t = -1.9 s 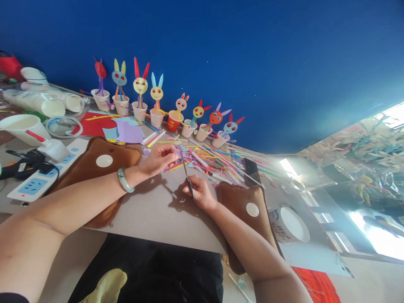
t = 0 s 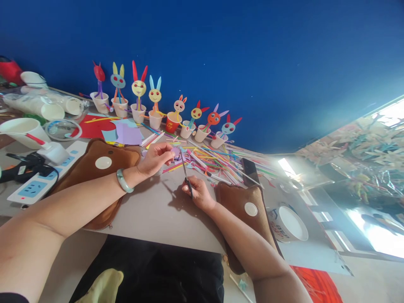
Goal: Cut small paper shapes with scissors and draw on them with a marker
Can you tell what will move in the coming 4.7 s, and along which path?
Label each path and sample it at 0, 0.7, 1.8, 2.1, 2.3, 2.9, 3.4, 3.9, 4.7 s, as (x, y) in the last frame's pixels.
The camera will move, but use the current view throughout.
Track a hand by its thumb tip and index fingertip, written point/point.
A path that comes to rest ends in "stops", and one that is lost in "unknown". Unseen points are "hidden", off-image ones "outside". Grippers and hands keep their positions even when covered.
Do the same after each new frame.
black-handled scissors: (186, 174) (197, 167) (197, 167) (190, 172) (188, 174) (186, 174) (185, 175) (185, 174) (191, 171)
small purple paper piece: (175, 152) (184, 170) (183, 164) (180, 160) stops
left hand: (176, 154)/(171, 158) (184, 174)/(180, 178) (184, 167)/(178, 170) (180, 160)/(175, 164) (179, 159)/(175, 163) (179, 159)/(174, 163) (178, 160)/(174, 163) (178, 159)/(174, 163) (180, 157)/(178, 163)
right hand: (180, 184)/(187, 192) (186, 175)/(189, 179) (187, 174)/(190, 182) (187, 179)/(187, 187) (185, 183)/(184, 189) (183, 185)/(185, 192) (183, 185)/(185, 192) (182, 185)/(184, 191) (189, 178)/(188, 187)

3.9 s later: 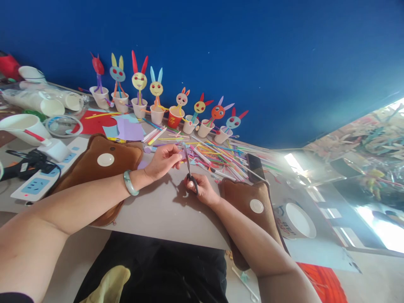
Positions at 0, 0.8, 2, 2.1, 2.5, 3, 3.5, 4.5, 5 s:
black-handled scissors: (189, 171) (195, 167) (203, 162) (203, 162) (203, 162) (201, 163) (193, 167) stops
small purple paper piece: (183, 154) (184, 155) (191, 169) (191, 169) (191, 168) (191, 170) hidden hidden hidden
left hand: (181, 156)/(177, 160) (184, 153)/(182, 159) (191, 164)/(188, 174) (192, 169)/(188, 175) (191, 170)/(187, 173) (193, 173)/(187, 174) (162, 142)/(159, 141) (146, 148)/(147, 148) (146, 152)/(145, 153)
right hand: (186, 182)/(188, 188) (193, 174)/(191, 184) (193, 170)/(195, 174) (193, 170)/(195, 174) (192, 171)/(194, 175) (190, 173)/(193, 177) (187, 174)/(193, 179) stops

